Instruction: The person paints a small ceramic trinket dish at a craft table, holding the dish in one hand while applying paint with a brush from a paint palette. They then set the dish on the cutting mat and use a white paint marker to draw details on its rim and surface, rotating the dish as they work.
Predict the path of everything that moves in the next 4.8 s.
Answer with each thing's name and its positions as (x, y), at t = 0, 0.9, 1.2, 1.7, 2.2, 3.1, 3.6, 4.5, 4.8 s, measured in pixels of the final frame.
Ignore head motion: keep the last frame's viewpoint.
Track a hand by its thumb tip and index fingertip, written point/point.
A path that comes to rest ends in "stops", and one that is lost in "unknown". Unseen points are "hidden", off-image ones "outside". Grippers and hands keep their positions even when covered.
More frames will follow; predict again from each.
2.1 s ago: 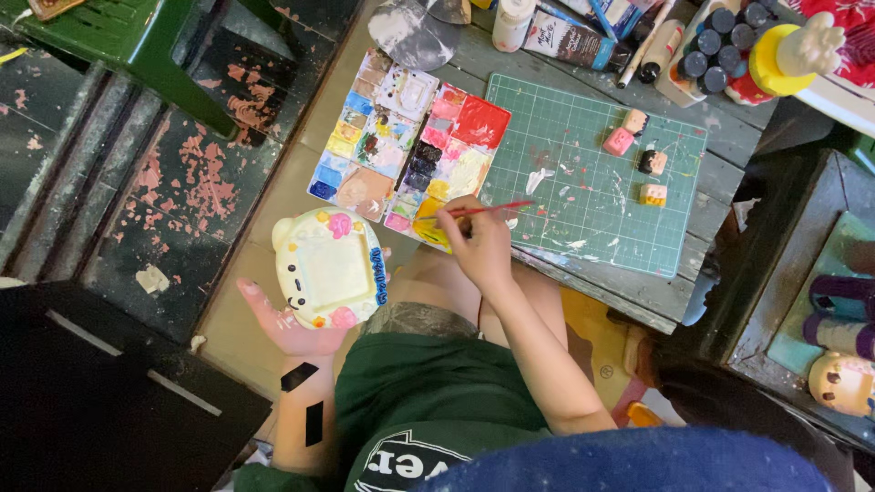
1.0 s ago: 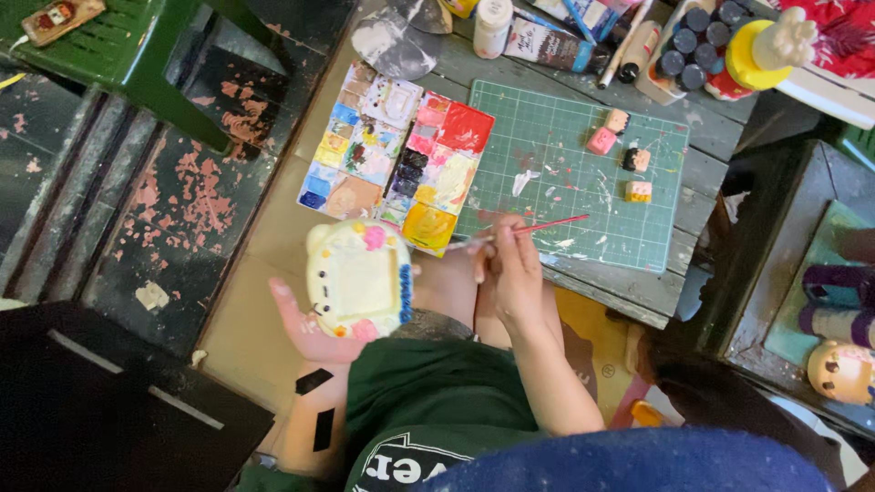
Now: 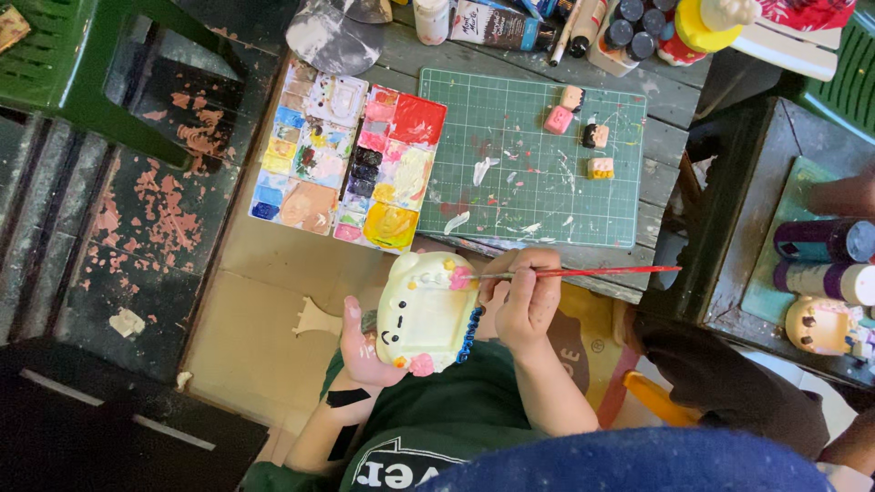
thin red paintbrush: (571, 272) (579, 268) (581, 257) (579, 289) (581, 290) (569, 243) (568, 238) (582, 291) (577, 303)
right hand: (523, 268)/(518, 266) (531, 263)/(524, 264) (537, 253)/(530, 256) (544, 276)/(535, 272) (546, 280)/(536, 277) (540, 243)/(529, 248) (550, 240)/(535, 245) (546, 283)/(539, 273) (537, 285)/(525, 280)

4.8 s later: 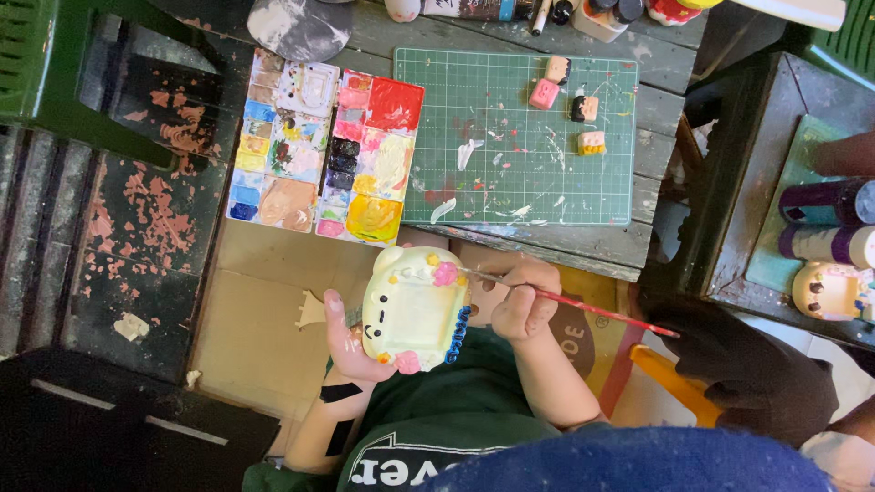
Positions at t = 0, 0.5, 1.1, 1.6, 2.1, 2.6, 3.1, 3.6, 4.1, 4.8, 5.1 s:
cream ceramic trinket dish with a face and pink flowers: (416, 309) (415, 308) (418, 307) (419, 309) (421, 307) (401, 303) (200, 304) (186, 315) (193, 314) (314, 305) (376, 315)
thin red paintbrush: (563, 301) (566, 270) (554, 248) (561, 238) (565, 243) (572, 209) (354, 197) (340, 198) (340, 194) (491, 253) (548, 268)
left hand: (320, 292)/(407, 266) (318, 292)/(406, 266) (324, 279)/(418, 256) (370, 324)/(417, 259) (329, 275)/(418, 254) (305, 280)/(410, 258) (125, 318)/(187, 247) (105, 313)/(187, 245) (106, 317)/(179, 241) (250, 275)/(373, 273) (309, 275)/(418, 254)
right hand: (520, 284)/(508, 279) (526, 264)/(517, 261) (508, 252)/(507, 252) (501, 255)/(498, 257) (507, 254)/(502, 254) (536, 201)/(529, 206) (321, 219)/(334, 213) (301, 220)/(317, 214) (302, 216)/(326, 217) (438, 246)/(433, 243) (490, 273)/(484, 274)

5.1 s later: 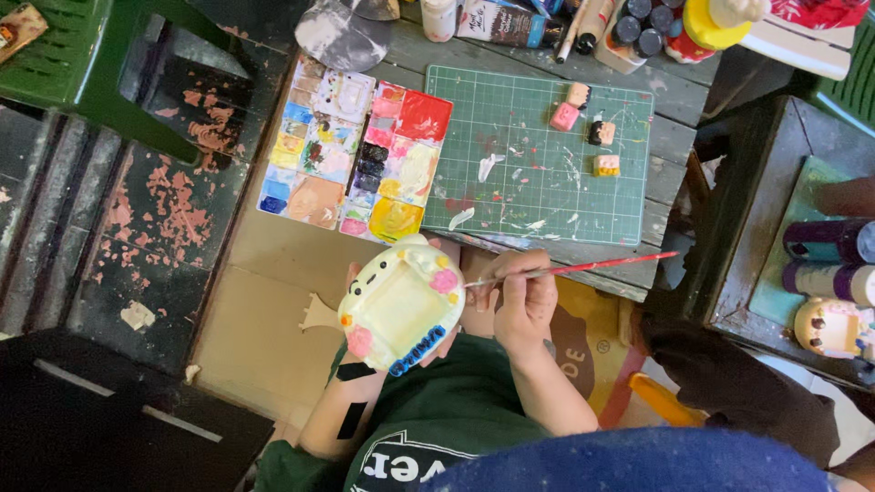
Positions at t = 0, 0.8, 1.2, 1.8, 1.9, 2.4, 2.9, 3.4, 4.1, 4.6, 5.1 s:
thin red paintbrush: (567, 269) (575, 284) (579, 289) (574, 299) (573, 300) (581, 288) (585, 273) (587, 290) (582, 295) (578, 299) (584, 289)
left hand: (341, 261)/(443, 250) (349, 263)/(445, 247) (348, 263)/(445, 248) (350, 262)/(446, 246) (351, 260)/(448, 244) (351, 258)/(445, 241) (357, 256)/(452, 238) stops
right hand: (512, 270)/(506, 271) (513, 277)/(505, 274) (515, 285)/(500, 282) (510, 288)/(495, 283) (507, 287)/(492, 283) (518, 279)/(504, 279) (520, 273)/(508, 273) (520, 284)/(507, 283) (513, 286)/(499, 285) (507, 288)/(494, 286) (523, 276)/(511, 274)

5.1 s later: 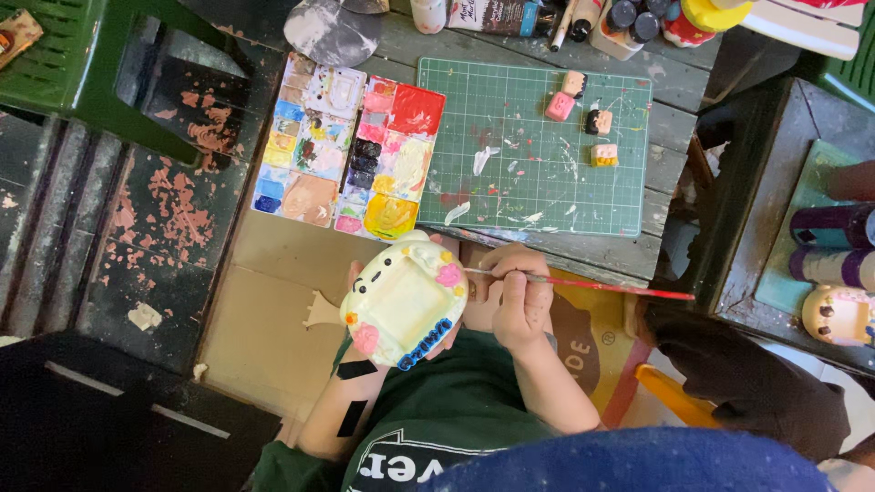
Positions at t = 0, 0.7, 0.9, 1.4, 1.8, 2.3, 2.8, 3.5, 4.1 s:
right hand: (512, 272)/(500, 270) (508, 272)/(495, 270) (509, 276)/(495, 274) (502, 276)/(491, 276) (511, 279)/(496, 277) (503, 286)/(487, 285) (517, 272)/(503, 270) stops

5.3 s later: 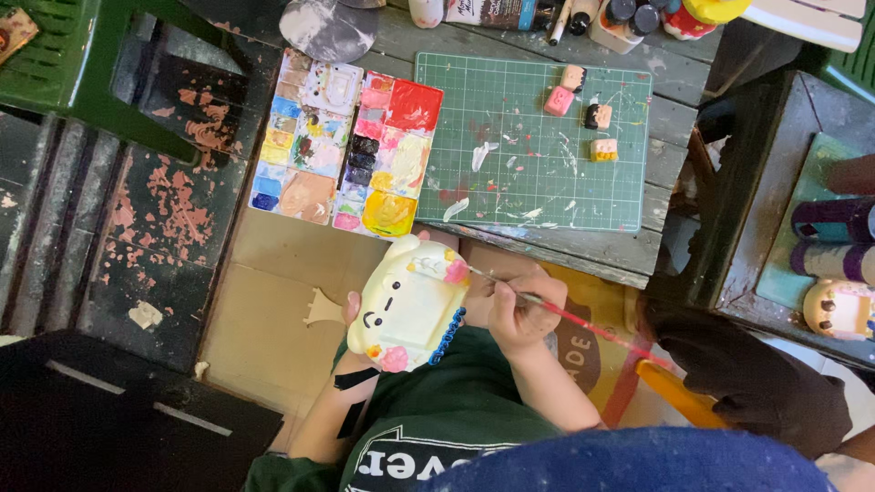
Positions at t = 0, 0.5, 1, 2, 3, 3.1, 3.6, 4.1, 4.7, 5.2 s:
cream ceramic trinket dish with a face and pink flowers: (409, 303) (410, 304) (413, 306) (413, 306) (412, 301) (409, 299) (418, 278) (486, 201) (522, 162) (522, 156)
thin red paintbrush: (563, 314) (551, 321) (551, 329) (549, 326) (551, 322) (559, 321) (583, 280) (626, 241) (634, 237) (624, 230)
left hand: (347, 290)/(417, 234) (352, 301)/(415, 237) (360, 309)/(424, 239) (365, 313)/(428, 240) (361, 303)/(424, 237) (355, 296)/(418, 234) (359, 254)/(445, 239) (441, 186)/(487, 169) (491, 146)/(502, 129) (543, 221)/(467, 136)
right hand: (505, 280)/(521, 279) (493, 284)/(507, 284) (491, 292)/(501, 296) (490, 288)/(498, 289) (497, 286)/(505, 281) (502, 288)/(514, 280) (548, 252)/(545, 239) (600, 205)/(592, 194) (614, 195)/(605, 181) (608, 194)/(601, 177)

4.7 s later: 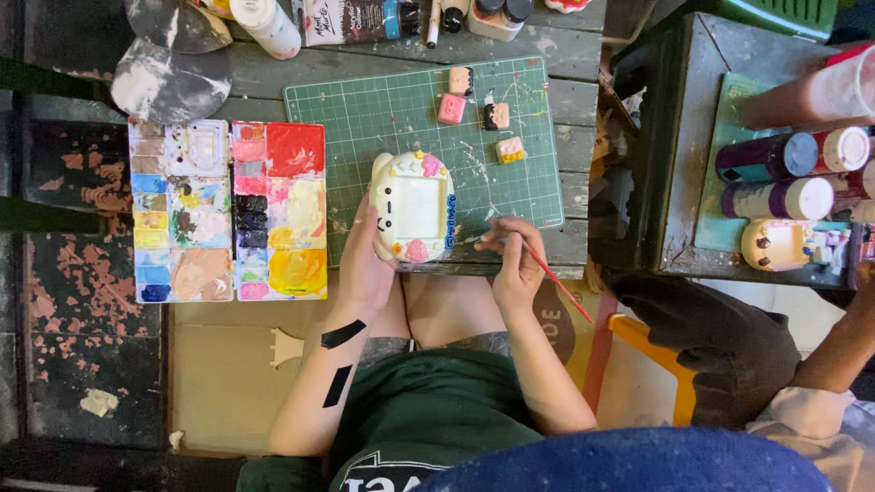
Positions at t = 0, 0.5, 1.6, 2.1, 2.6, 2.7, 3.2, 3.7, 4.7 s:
cream ceramic trinket dish with a face and pink flowers: (413, 206) (410, 210) (408, 191) (408, 189) (401, 180) stops
thin red paintbrush: (543, 265) (532, 257) (529, 268) (532, 269) (536, 261) (541, 259) (534, 248) (533, 245) outside
left hand: (370, 203)/(384, 175) (447, 268)/(337, 204) (431, 242)/(336, 198) (410, 237)/(332, 169) (398, 226)/(301, 158) (397, 228)/(302, 160) (325, 261)/(308, 249) (366, 261)/(343, 235) (188, 282)/(158, 259)
right hand: (514, 224)/(502, 211) (510, 222)/(499, 204) (512, 228)/(496, 211) (509, 224)/(496, 207) (512, 219)/(514, 216) (507, 216)/(510, 214) (521, 214)/(519, 207) (514, 213)/(521, 208) outside

